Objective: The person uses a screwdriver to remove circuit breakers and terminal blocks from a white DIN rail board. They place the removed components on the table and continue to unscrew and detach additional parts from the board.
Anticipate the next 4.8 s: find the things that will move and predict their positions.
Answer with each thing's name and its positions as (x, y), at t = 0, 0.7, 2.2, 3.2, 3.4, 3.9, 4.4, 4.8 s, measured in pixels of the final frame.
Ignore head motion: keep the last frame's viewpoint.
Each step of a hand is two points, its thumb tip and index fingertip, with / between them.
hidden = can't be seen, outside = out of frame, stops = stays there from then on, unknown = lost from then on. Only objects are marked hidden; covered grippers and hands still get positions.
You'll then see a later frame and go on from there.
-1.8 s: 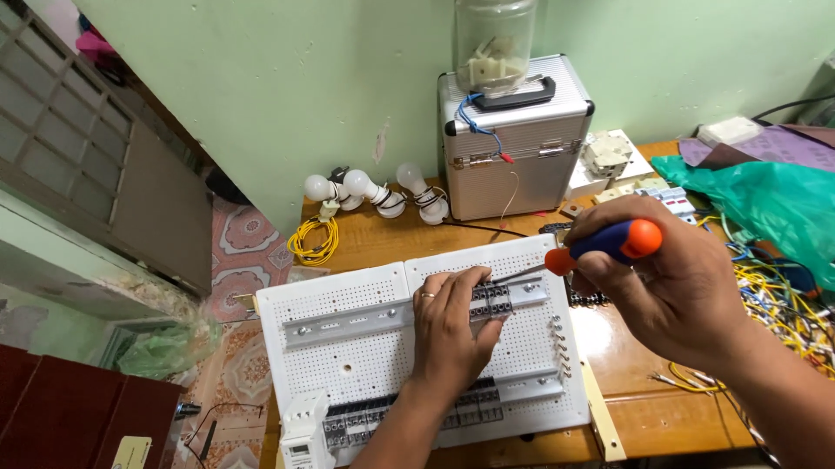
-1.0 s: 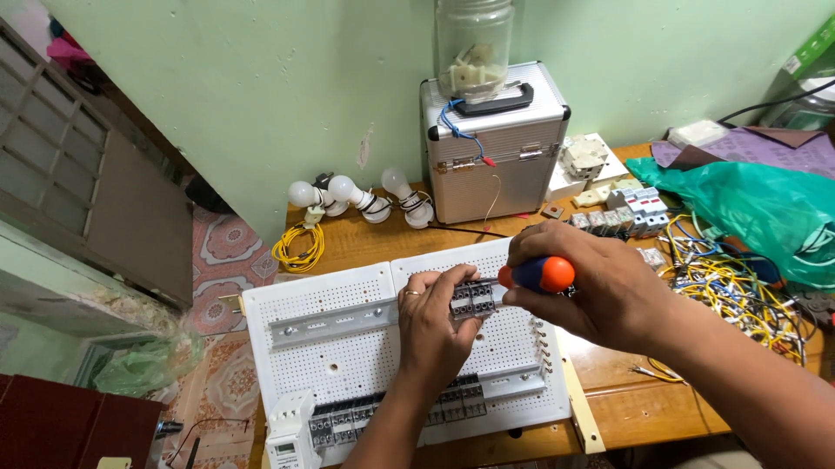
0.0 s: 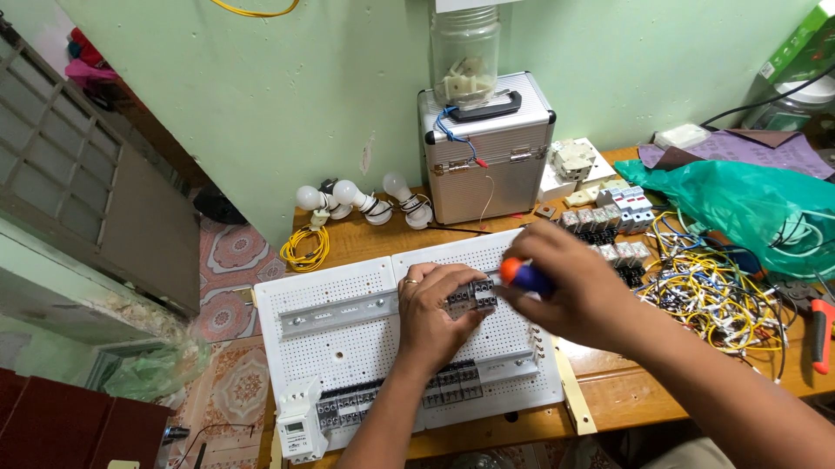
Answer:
orange and blue screwdriver: (514, 274) (497, 302) (495, 243) (478, 312) (528, 286) (465, 327) (516, 308) (641, 292)
black and grey terminal block: (483, 293) (481, 296) (566, 312) stops
black and grey terminal block: (458, 298) (458, 298) (456, 288) (456, 295) (457, 295) (475, 297) (495, 300) (520, 303)
left hand: (484, 307)/(481, 281) (491, 312)/(474, 276) (457, 306)/(446, 276) (448, 309)/(450, 277) (446, 308)/(452, 276) (452, 322)/(457, 293) (469, 329)/(459, 300) (468, 321)/(457, 297)
right hand: (510, 291)/(505, 263) (520, 307)/(490, 288) (497, 236)/(504, 215) (467, 328)/(469, 299) (491, 291)/(498, 281) (492, 325)/(448, 308) (519, 321)/(511, 285) (616, 307)/(634, 283)

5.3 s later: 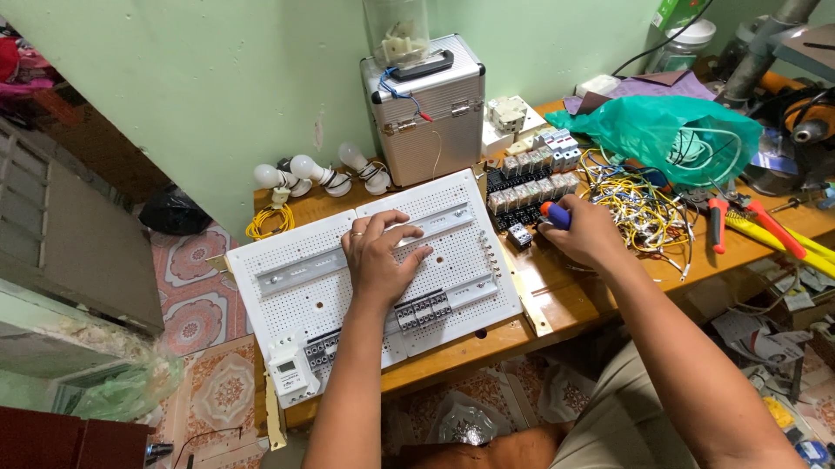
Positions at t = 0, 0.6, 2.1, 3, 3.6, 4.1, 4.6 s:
orange and blue screwdriver: (551, 211) (538, 228) (557, 294) (508, 363) (484, 347) (488, 303) (501, 310)
black and grey terminal block: (501, 232) (528, 234) stops
left hand: (428, 247)/(420, 235) (426, 247)/(420, 236) (427, 241)/(412, 239) (428, 236)/(415, 241) (427, 235)/(416, 241) (428, 234)/(416, 232) (450, 313)/(439, 274)
right hand: (543, 233)/(557, 217) (538, 253)/(539, 221) (557, 309)/(572, 278) (492, 369)/(497, 366) (465, 361)/(462, 336) (463, 315)/(462, 308) (490, 323)/(480, 310)

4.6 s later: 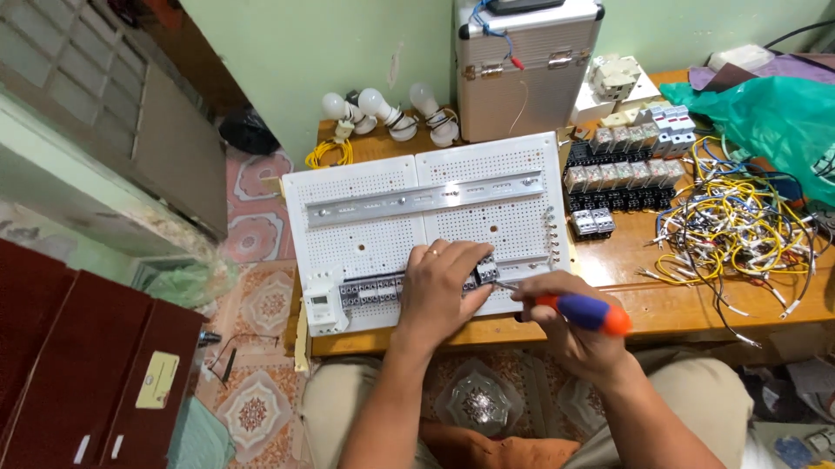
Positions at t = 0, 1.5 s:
orange and blue screwdriver: (551, 302) (612, 198)
left hand: (492, 290)/(490, 246) (488, 299)/(477, 278)
right hand: (535, 313)/(527, 295) (609, 220)/(632, 206)

